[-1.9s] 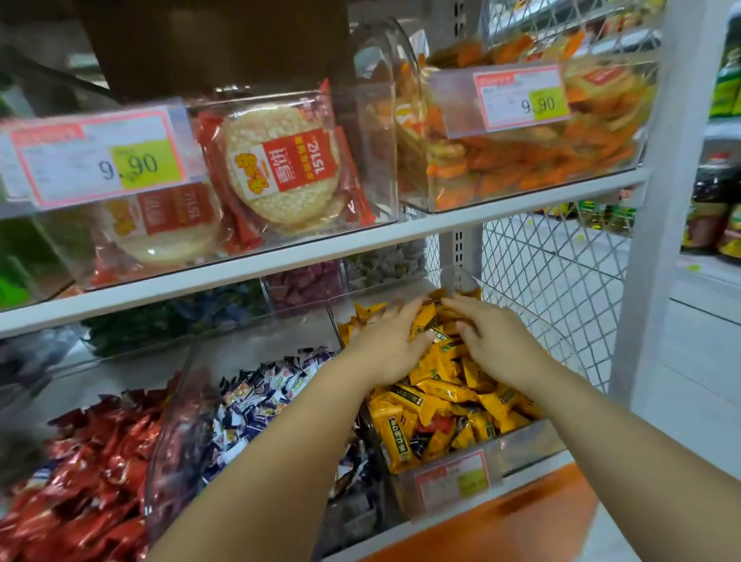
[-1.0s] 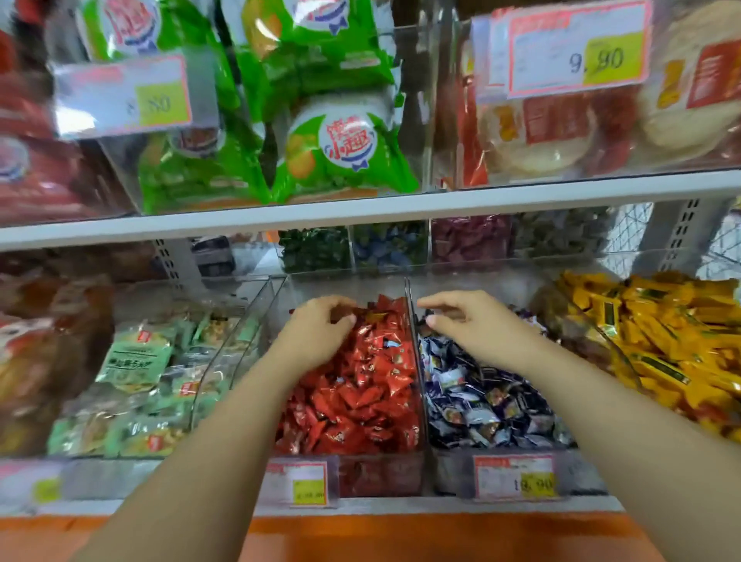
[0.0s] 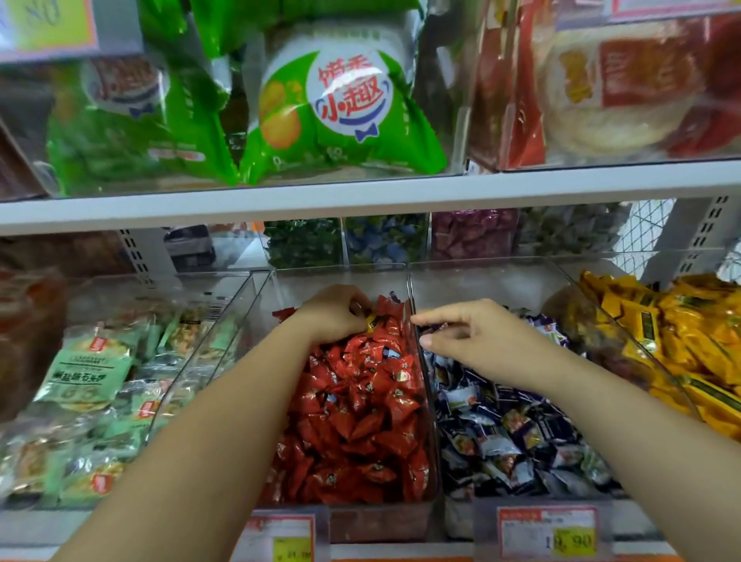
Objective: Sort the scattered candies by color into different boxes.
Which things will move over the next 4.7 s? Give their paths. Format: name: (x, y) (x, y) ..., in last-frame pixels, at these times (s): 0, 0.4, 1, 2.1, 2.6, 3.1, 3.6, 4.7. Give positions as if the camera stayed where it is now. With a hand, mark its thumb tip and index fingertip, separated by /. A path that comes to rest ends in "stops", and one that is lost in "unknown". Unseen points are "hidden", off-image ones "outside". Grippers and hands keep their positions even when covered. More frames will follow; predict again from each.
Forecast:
yellow wrapped candy: (369, 320) (349, 305) (639, 287) hidden hidden hidden hidden hidden
left hand: (366, 322)/(371, 305) (347, 300)/(360, 288) (469, 324)/(478, 320) (365, 450)/(387, 446) (321, 400)/(343, 370) (318, 406)/(349, 383) (339, 434)/(355, 381) (335, 431)/(358, 414)
right hand: (416, 336)/(401, 315) (423, 323)/(408, 300) (613, 280)/(624, 261) (389, 370)/(374, 355) (396, 390)/(378, 372) (399, 393)/(377, 377) stops

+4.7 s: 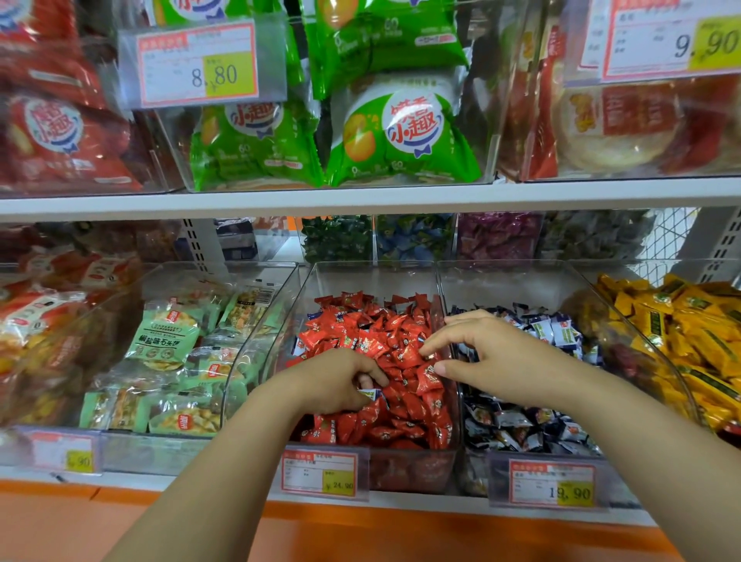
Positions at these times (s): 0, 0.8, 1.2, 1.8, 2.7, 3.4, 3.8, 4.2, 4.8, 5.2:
blue and white wrapped candy: (370, 394) (386, 327) (552, 328) hidden hidden hidden hidden hidden hidden hidden
blue and white wrapped candy: hidden hidden hidden hidden hidden hidden hidden (400, 313) (410, 325) (410, 344)
left hand: (369, 397)/(390, 385) (389, 315)/(392, 314) (535, 323)/(535, 311) (419, 334)/(427, 319) (416, 371)/(424, 349) (416, 333)/(418, 338) (412, 343)/(413, 345) (392, 295)/(392, 302) (423, 338)/(426, 311) (427, 342)/(433, 325)
right hand: (428, 364)/(411, 349) (470, 327)/(453, 323) (565, 312)/(553, 313) (462, 318)/(443, 303) (447, 330)/(428, 308) (451, 327)/(431, 306) (452, 327)/(432, 305) (452, 328)/(430, 306) (451, 326)/(433, 303) (448, 329)/(428, 307)

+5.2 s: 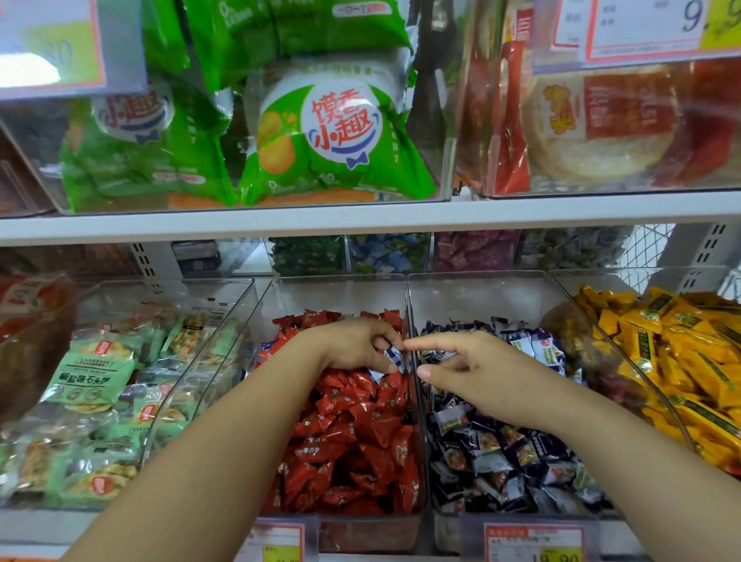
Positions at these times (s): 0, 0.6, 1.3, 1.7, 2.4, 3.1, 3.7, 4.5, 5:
blue and white wrapped candy: (377, 371) (372, 306) hidden hidden hidden hidden hidden hidden hidden
blue and white wrapped candy: (395, 358) (399, 317) hidden hidden hidden hidden hidden hidden hidden
left hand: (397, 368)/(404, 348) (407, 316)/(402, 300) (410, 414)/(413, 420) (363, 434)/(366, 419) (374, 429)/(385, 421) (399, 443)/(410, 426) (336, 408)/(341, 392) (390, 419)/(399, 421) (381, 410)/(398, 398)
right hand: (413, 363)/(392, 336) (461, 329)/(440, 315) (420, 375)/(399, 357) (404, 391)/(386, 367) (407, 393)/(387, 363) stops

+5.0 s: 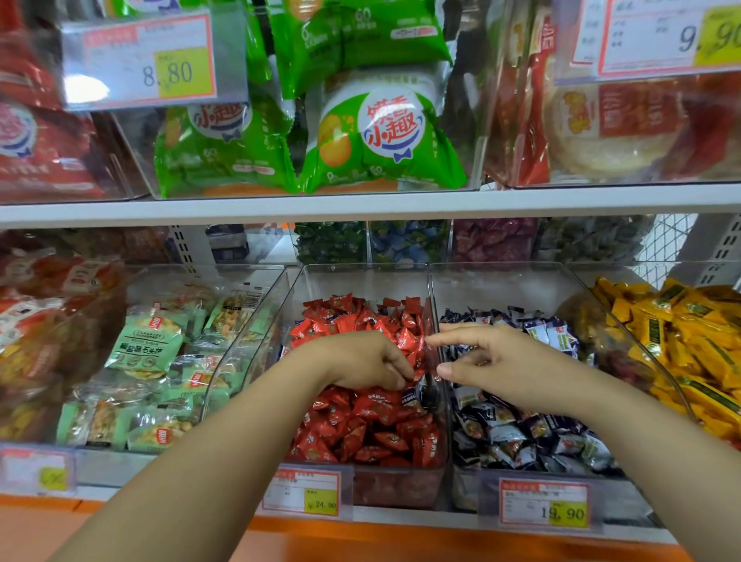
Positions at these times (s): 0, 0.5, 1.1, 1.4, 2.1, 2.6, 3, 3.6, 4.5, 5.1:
blue and white wrapped candy: (415, 396) (423, 389) (424, 390) (424, 398) (416, 374) hidden hidden hidden hidden hidden
left hand: (405, 383)/(420, 375) (424, 396)/(429, 373) (436, 406)/(434, 370) (431, 412)/(434, 392) (429, 382)/(426, 361) (467, 325)/(464, 293) (301, 324)/(307, 306) (247, 343)/(259, 321) (257, 356)/(261, 325) (259, 353)/(265, 321)
right hand: (433, 367)/(414, 334) (431, 366)/(413, 337) (435, 364)/(415, 336) (446, 365)/(425, 339) (457, 356)/(437, 334) (524, 319)/(509, 311) (401, 322)/(386, 315) (315, 392)/(307, 378) (329, 366)/(321, 359) (365, 370)/(363, 363)

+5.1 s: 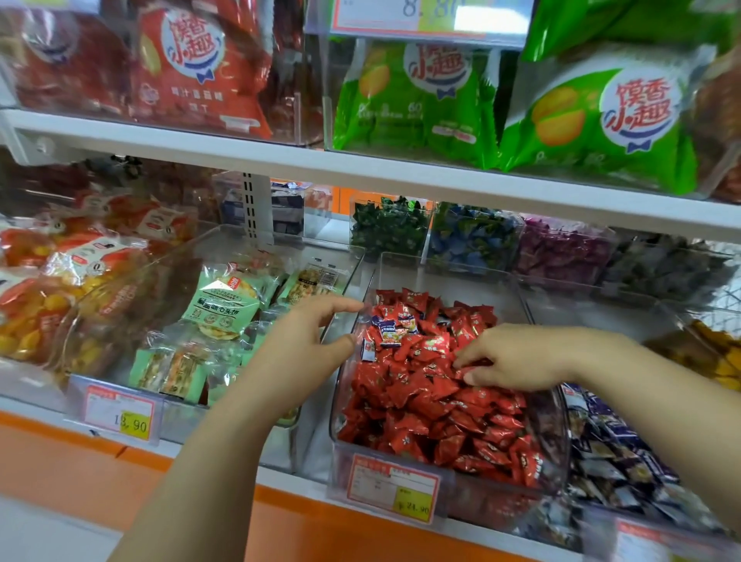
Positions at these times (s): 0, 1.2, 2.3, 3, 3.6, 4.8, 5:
blue and white wrapped candy: (390, 334) (385, 328) (369, 350) (397, 319) (545, 338) outside hidden
blue and white wrapped candy: (369, 349) (369, 349) (361, 357) (380, 323) (461, 403) (651, 407) hidden
left hand: (358, 333)/(372, 301) (358, 329)/(371, 299) (354, 331)/(368, 297) (358, 325)/(373, 295) (473, 360)/(477, 317) (648, 362)/(647, 358) (570, 315)/(573, 309)
right hand: (453, 372)/(444, 364) (389, 329)/(377, 319) (354, 368)/(355, 350) (402, 332)/(392, 327) (477, 341)/(484, 343) (670, 373)/(656, 364) (646, 358)/(630, 348)

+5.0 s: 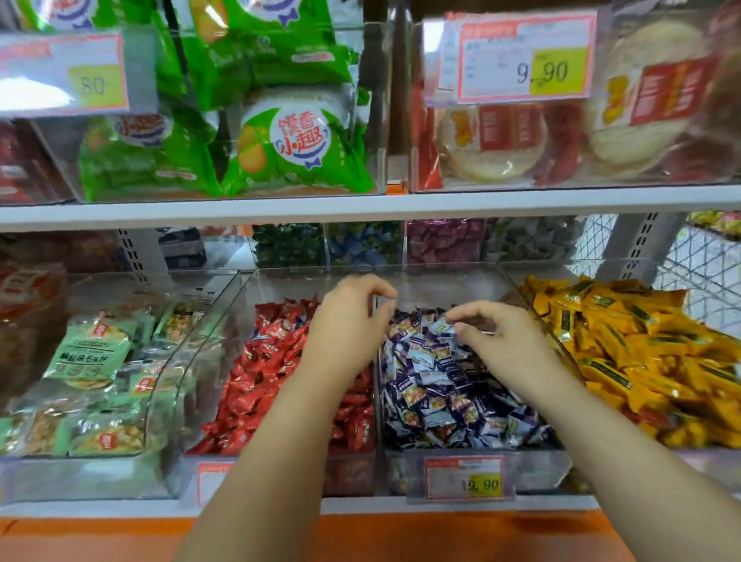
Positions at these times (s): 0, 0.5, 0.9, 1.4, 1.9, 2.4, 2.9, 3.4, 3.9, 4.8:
blue and white wrapped candy: hidden hidden (306, 334) (404, 296) hidden hidden hidden hidden hidden hidden
left hand: (384, 296)/(388, 290) (317, 346)/(319, 319) (311, 343)/(322, 328) (390, 290)/(404, 277) (348, 308)/(352, 292) (317, 369)/(334, 368) (364, 353)/(372, 329) (333, 350)/(353, 343) (327, 330)/(334, 302) (333, 336)/(348, 315)
right hand: (448, 319)/(435, 313) (361, 323)/(353, 305) (362, 321)/(353, 308) (442, 281)/(432, 276) (369, 313)/(362, 297) (369, 313)/(361, 295) (368, 315)/(361, 297) (366, 314)/(359, 295) (369, 316)/(362, 297) (371, 318)/(362, 298)

